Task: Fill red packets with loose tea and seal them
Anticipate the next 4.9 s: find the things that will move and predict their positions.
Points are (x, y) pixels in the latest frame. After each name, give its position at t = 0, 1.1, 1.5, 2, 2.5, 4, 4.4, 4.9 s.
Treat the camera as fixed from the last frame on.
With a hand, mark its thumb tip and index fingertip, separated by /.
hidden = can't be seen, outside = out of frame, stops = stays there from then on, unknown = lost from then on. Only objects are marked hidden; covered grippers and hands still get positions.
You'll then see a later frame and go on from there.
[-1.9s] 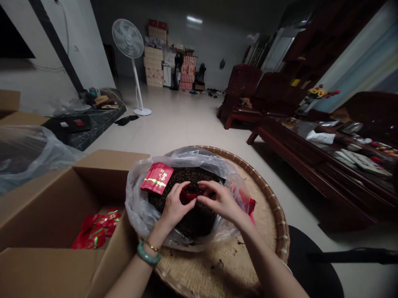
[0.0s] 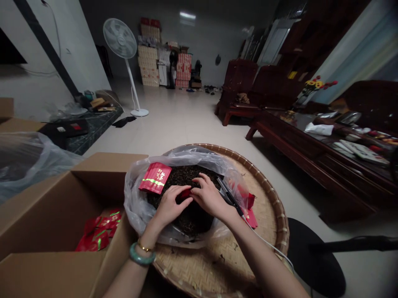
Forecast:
red tea packet: (185, 195) (192, 204) (193, 208) (190, 205) (191, 207) (193, 206) stops
black handheld heat sealer: (230, 197) (230, 197) (230, 197) (222, 191) (217, 198) (205, 187) stops
left hand: (190, 198)/(191, 187) (194, 187)/(193, 189) (199, 196)/(198, 191) (200, 198)/(198, 194) (201, 202)/(200, 197) (202, 200)/(199, 198) stops
right hand: (192, 194)/(190, 195) (196, 187)/(200, 190) (194, 193)/(197, 196) (218, 193)/(221, 181) (215, 210)/(212, 189) (201, 192)/(199, 186) stops

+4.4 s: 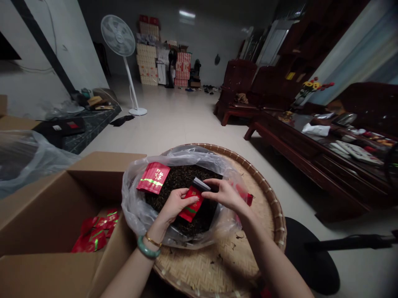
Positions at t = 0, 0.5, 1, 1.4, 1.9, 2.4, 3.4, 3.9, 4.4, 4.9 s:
red tea packet: (192, 204) (192, 203) (193, 203) (195, 212) (200, 215) (146, 190) hidden hidden hidden hidden
black handheld heat sealer: (205, 186) (204, 186) (220, 189) (229, 197) stops
red tea packet: hidden hidden hidden hidden hidden hidden (156, 174) (157, 174) (156, 175) (189, 194)
left hand: (200, 198)/(199, 195) (199, 199)/(197, 196) (199, 199)/(195, 193) (200, 193)/(198, 195) (200, 192)/(202, 197) (135, 172)/(138, 171) (159, 178)/(157, 176) (157, 178)/(161, 174) (155, 178)/(155, 171) (184, 194)/(186, 190)
right hand: (203, 193)/(201, 183) (202, 192)/(201, 186) (213, 188)/(215, 179) (201, 193)/(200, 198) (210, 197)/(209, 200) (216, 214)/(217, 214) (203, 212)/(200, 208) (199, 208)/(196, 206) (192, 203)/(188, 201) (196, 191)/(198, 176)

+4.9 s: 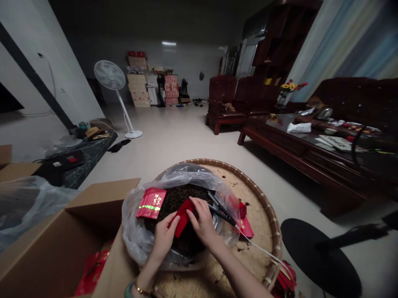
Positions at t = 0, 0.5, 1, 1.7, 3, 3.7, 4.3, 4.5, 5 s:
red tea packet: (183, 215) (186, 228) (187, 232) (187, 230) (179, 217) (173, 214) stops
left hand: (179, 217)/(182, 212) (185, 223)/(188, 217) (186, 226)/(190, 220) (184, 229)/(187, 223) (177, 224)/(178, 209) (174, 221)/(170, 206) stops
right hand: (190, 212)/(189, 197) (193, 215)/(190, 203) (193, 218)/(188, 212) (189, 230)/(187, 231) (200, 199)/(191, 208) (190, 234)/(186, 222) (191, 217)/(189, 209) (192, 211)/(190, 206) (196, 208)/(192, 207)

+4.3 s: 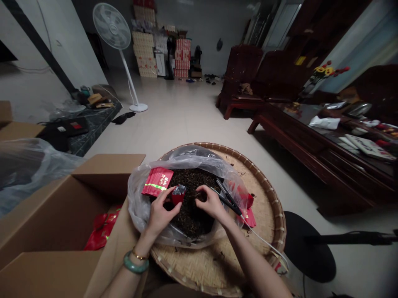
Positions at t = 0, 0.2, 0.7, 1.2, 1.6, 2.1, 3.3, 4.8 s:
red tea packet: (177, 195) (178, 196) (179, 196) (180, 196) (184, 197) (185, 201) (186, 203) (187, 204)
left hand: (179, 201)/(175, 188) (179, 201)/(176, 188) (180, 202)/(177, 189) (180, 202)/(178, 189) (183, 203)/(181, 190) (187, 206)/(178, 185) (186, 207)/(190, 197) (183, 200)/(187, 202)
right hand: (197, 201)/(196, 193) (199, 196)/(196, 190) (202, 192)/(199, 191) (201, 192)/(198, 187) (210, 188)/(205, 187) (209, 193)/(205, 193) (196, 202)/(187, 195) (196, 199)/(188, 197)

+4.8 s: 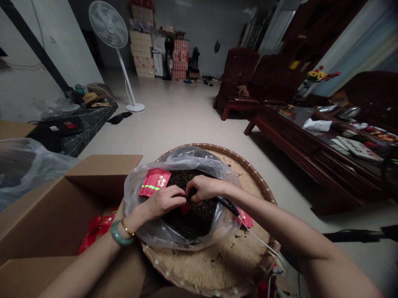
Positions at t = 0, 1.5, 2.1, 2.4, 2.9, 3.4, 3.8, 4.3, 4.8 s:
red tea packet: (185, 206) (184, 206) (184, 207) (184, 208) (184, 208) (188, 208) (196, 204) (191, 208) (195, 208)
left hand: (181, 202)/(185, 204) (181, 202)/(181, 202) (180, 203)/(183, 202) (180, 204)/(183, 203) (178, 205)/(183, 204) (184, 203)/(188, 203) (184, 204)/(189, 203) (184, 204)/(189, 204) (189, 204)/(188, 197)
right hand: (195, 201)/(186, 199) (190, 198)/(181, 195) (193, 204)/(184, 195) (187, 202)/(185, 201) (187, 203)/(184, 198) (192, 199)/(190, 189) (197, 195)/(194, 194) (194, 203)/(193, 205) (196, 198)/(195, 198)

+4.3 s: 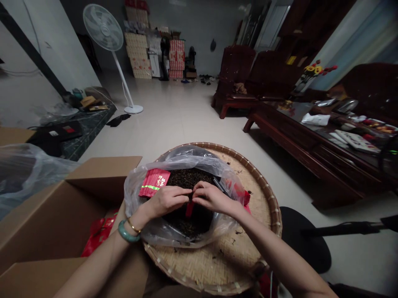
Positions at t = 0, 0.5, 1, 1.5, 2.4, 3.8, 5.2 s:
left hand: (184, 202)/(188, 201) (188, 202)/(187, 195) (186, 203)/(186, 203) (187, 203)/(191, 203) (185, 198)/(189, 197) (183, 203)/(189, 201) (189, 194)/(190, 188)
right hand: (193, 201)/(192, 203) (195, 196)/(194, 196) (198, 207)/(197, 208) (197, 187)/(192, 185) (201, 189)/(201, 188) (197, 208)/(191, 201) (198, 195)/(196, 188)

